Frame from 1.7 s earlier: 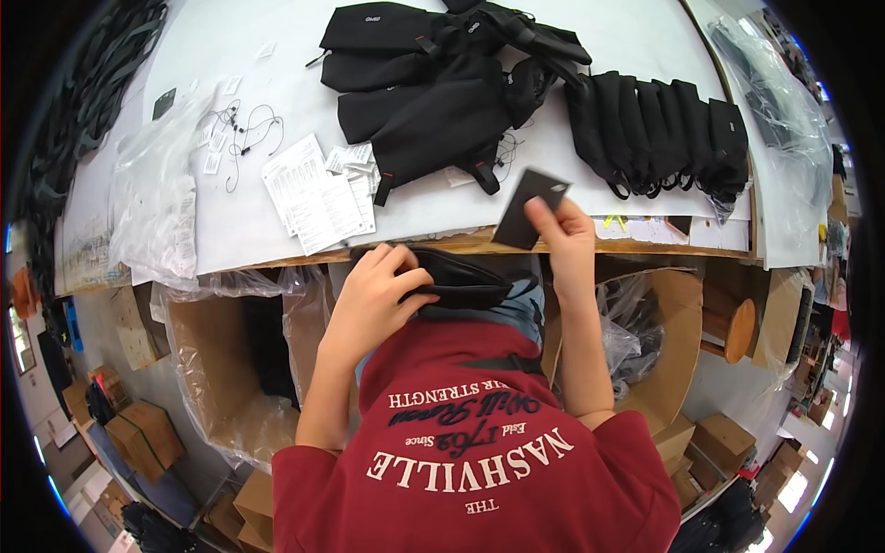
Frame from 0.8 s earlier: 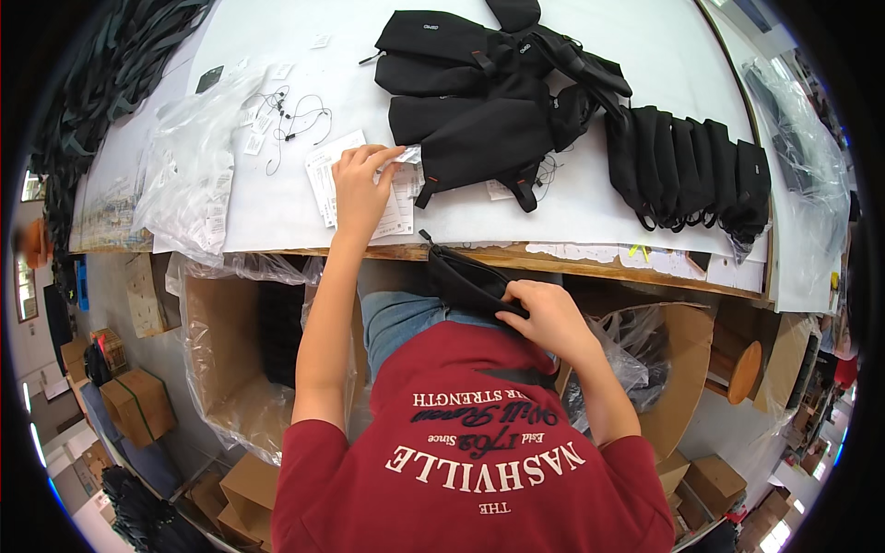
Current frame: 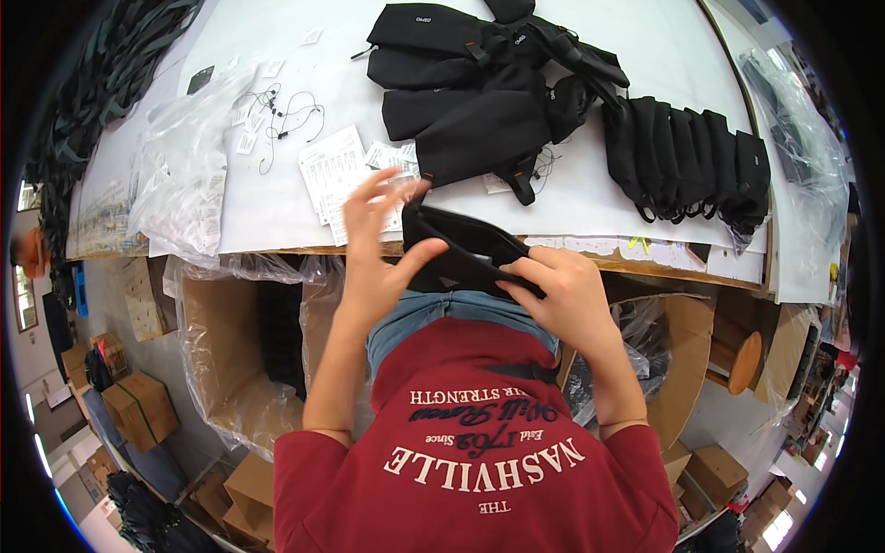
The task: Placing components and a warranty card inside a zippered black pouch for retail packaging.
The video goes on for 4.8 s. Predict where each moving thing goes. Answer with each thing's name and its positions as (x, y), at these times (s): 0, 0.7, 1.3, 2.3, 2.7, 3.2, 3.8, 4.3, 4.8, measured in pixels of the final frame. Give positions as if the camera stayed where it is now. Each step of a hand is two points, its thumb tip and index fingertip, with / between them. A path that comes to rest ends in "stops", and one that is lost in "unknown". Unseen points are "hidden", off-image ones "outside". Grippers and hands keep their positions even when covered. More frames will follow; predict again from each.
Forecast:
black zippered pouch: (463, 254) (391, 216) (473, 285) (382, 238) (392, 246) (378, 231) (354, 231) (440, 248) (452, 282)
left hand: (440, 249)/(402, 198) (377, 239)/(394, 207) (489, 282)/(486, 244) (414, 202)/(420, 189) (415, 208)/(426, 190) (364, 191)/(390, 185) (336, 195)/(363, 184) (369, 221)/(364, 187) (402, 269)/(397, 241)
right hand: (507, 288)/(512, 273) (514, 284)/(518, 258) (550, 219)/(559, 204) (458, 324)/(467, 314) (455, 313)/(462, 303) (453, 325)/(456, 311) (458, 323)/(462, 298) (501, 271)/(497, 239) (508, 288)/(521, 242)

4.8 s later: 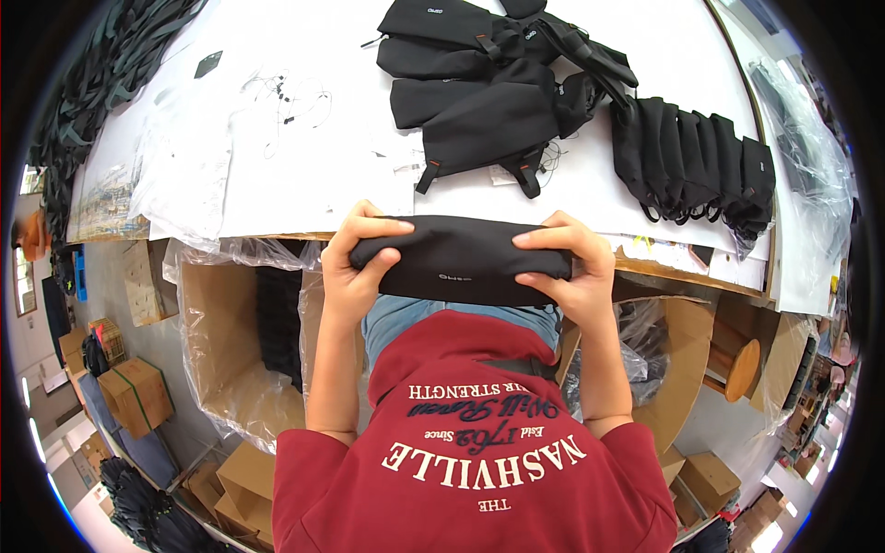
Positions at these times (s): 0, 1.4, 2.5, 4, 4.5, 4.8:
black zippered pouch: (463, 259) (764, 180) stops
black and white tag cards: hidden (350, 190) (347, 196) (464, 275) (469, 300) (465, 292)
thin black tag string: hidden hidden (597, 189) (495, 271) (469, 271) (470, 267)
left hand: (408, 254)/(404, 226) (356, 201)/(313, 173) (331, 194)/(319, 176) (470, 280)/(475, 270) (456, 264)/(472, 262) (461, 266)/(461, 265)
right hand: (512, 279)/(527, 234) (731, 190)/(747, 172) (618, 175)/(617, 180) (492, 279)/(501, 263) (480, 282)/(477, 268) (476, 276)/(477, 262)

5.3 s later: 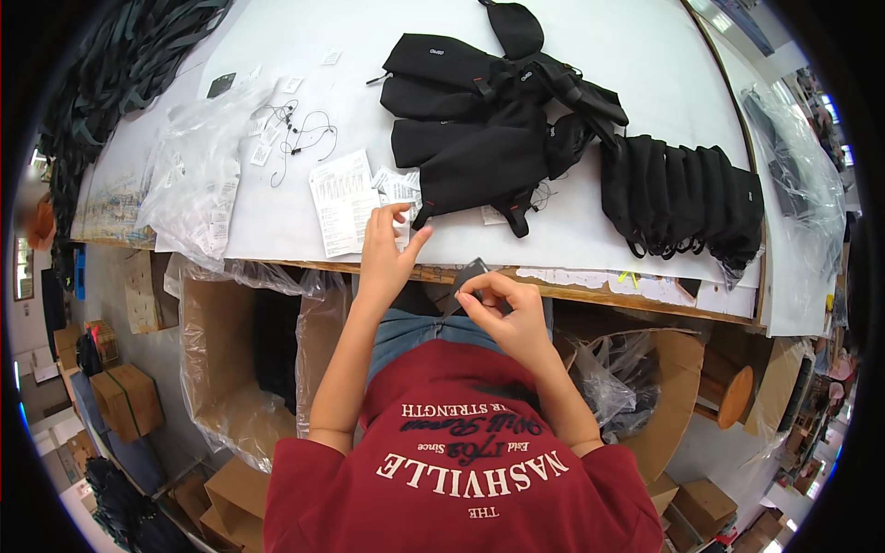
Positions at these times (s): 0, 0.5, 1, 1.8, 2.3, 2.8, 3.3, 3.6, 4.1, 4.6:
black zippered pouch: (483, 169) (493, 201) (491, 204) (484, 207) (486, 207) (486, 208) (486, 209) (496, 211) (507, 223) (488, 290)
black and white tag cards: (470, 281) (467, 302) (460, 301) (477, 294) (477, 296) (479, 295) (485, 282) (505, 331) (505, 338) hidden
thin black tag string: (458, 294) (476, 282) (469, 286) (472, 286) (477, 281) (473, 291) (472, 294) hidden hidden hidden
left hand: (424, 230)/(413, 218) (465, 281)/(471, 270) (454, 274)/(453, 274) (459, 280)/(459, 275) (466, 293)/(462, 290) (463, 299)/(459, 298) (464, 301)/(460, 299) (489, 339)/(486, 332) (496, 363)/(499, 354) (458, 299)/(477, 285)
right hand: (463, 298)/(466, 295) (482, 290)/(484, 283) (476, 292)/(477, 285) (500, 288)/(498, 286) (493, 281)/(484, 284) (485, 289)/(481, 291) (482, 294)/(482, 298) (519, 254)/(508, 260) (541, 224)/(531, 215) (501, 284)/(493, 266)

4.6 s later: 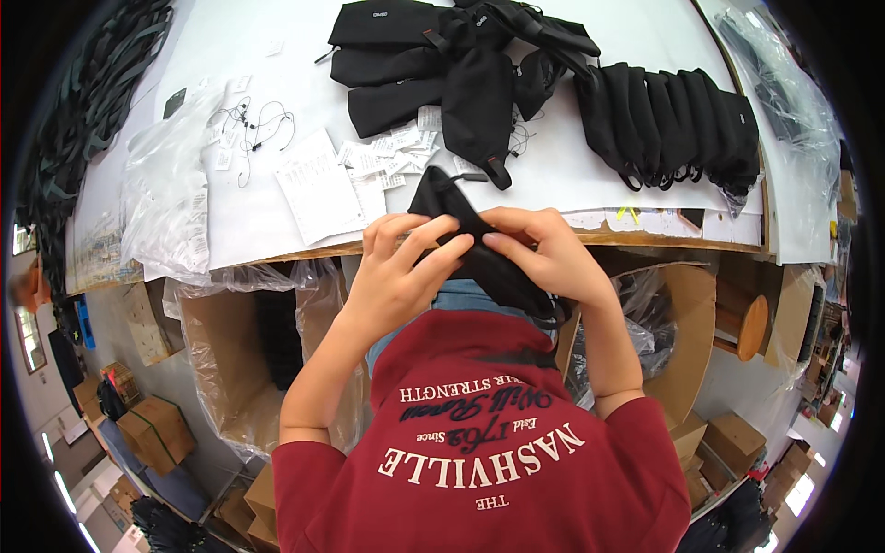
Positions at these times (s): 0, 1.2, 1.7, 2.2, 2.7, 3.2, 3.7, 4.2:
black zippered pouch: (477, 249) (455, 267) (446, 270) (442, 248) (436, 241) (474, 280) (471, 289) (462, 272)
black and white tag cards: hidden hidden hidden hidden (530, 208) (562, 185) (557, 186) (505, 207)
left hand: (446, 265)/(462, 246) (433, 291)/(447, 277) (436, 314)/(443, 293) (450, 295)/(448, 262) (424, 281)/(413, 260) (465, 319)/(447, 304) (464, 331)/(447, 318) (445, 309)/(444, 289)
right hand: (488, 241)/(477, 223) (469, 240)/(457, 225) (443, 234)/(420, 223) (485, 277)/(480, 216) (529, 223)/(522, 203) (568, 187)/(548, 187) (561, 183)/(539, 192) (513, 206)/(537, 238)

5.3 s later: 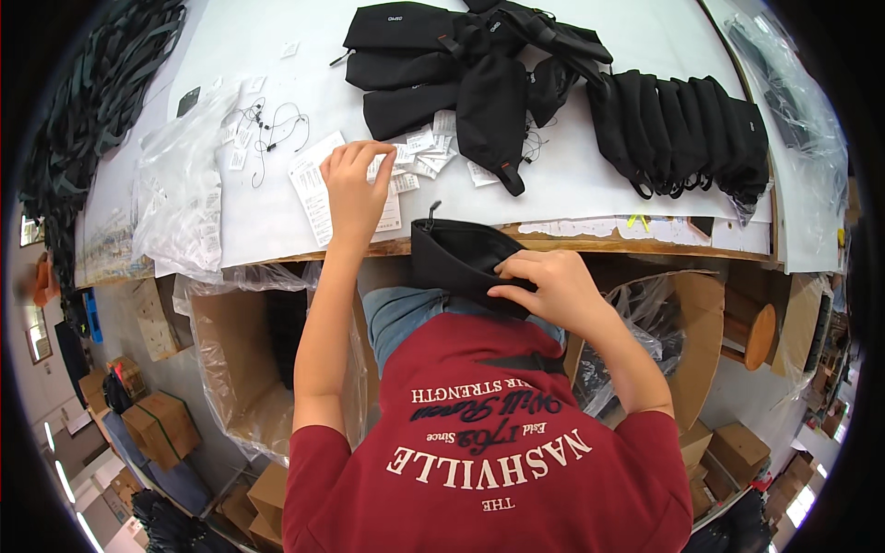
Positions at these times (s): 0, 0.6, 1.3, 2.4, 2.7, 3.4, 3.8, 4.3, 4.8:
black zippered pouch: (467, 263) (457, 249) (398, 212) (411, 213) (404, 207) (445, 242) (472, 247) (745, 100) (749, 120)
small white sachet: (389, 156) (465, 202) hidden hidden hidden hidden hidden hidden hidden
left hand: (396, 163)/(390, 152) (445, 210)/(440, 194) (395, 224)/(413, 202) (399, 191)/(421, 196) (388, 190)/(411, 191) (410, 239)/(361, 176) (416, 253)/(404, 228) (326, 204)/(298, 185) (316, 209)/(288, 197)
right hand: (495, 297)/(509, 280) (496, 276)/(510, 264) (521, 223)/(511, 241) (469, 283)/(475, 275) (475, 273)/(478, 258) (514, 257)/(519, 192) (533, 252)/(525, 221) (737, 159)/(751, 149) (741, 147)/(753, 138)

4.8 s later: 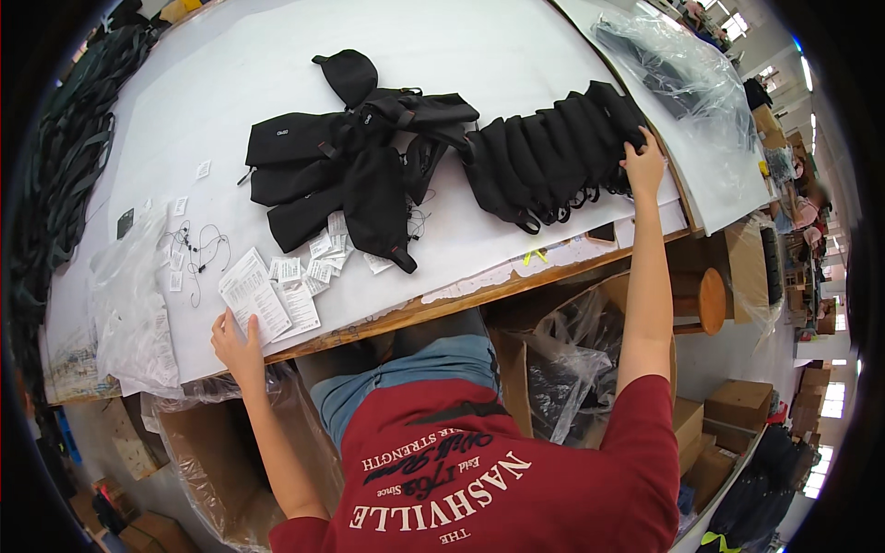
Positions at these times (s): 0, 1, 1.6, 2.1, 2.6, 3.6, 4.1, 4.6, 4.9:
black zippered pouch: (619, 118) (604, 126) stops
black zippered pouch: (376, 202) (376, 202) (376, 202) (376, 202) (376, 202) (376, 202) (376, 202) (372, 205) (363, 253)
black and white tag cards: (260, 311) (254, 343) (296, 338) (350, 333) (365, 339) (381, 384) (406, 373) (448, 295) (405, 279)
thin black tag string: hidden (440, 198) (450, 210) (437, 230) (380, 313) (397, 355) (396, 328) (462, 277) (399, 298)
left hand: (252, 317)/(226, 309) (237, 347)/(235, 331) (324, 339)/(294, 315) (363, 329)/(356, 309) (377, 332)/(366, 318) (374, 355)/(384, 348) (387, 314)/(389, 316) (394, 267)/(408, 252) (378, 307)/(370, 304)
right hand: (626, 145)/(637, 130) (451, 198)/(453, 195) (462, 169)/(466, 140) (447, 217)/(438, 190) (388, 319)/(369, 279) (396, 361)/(406, 343) (401, 326)/(404, 327) (458, 290)/(453, 288) (408, 299)/(406, 295)

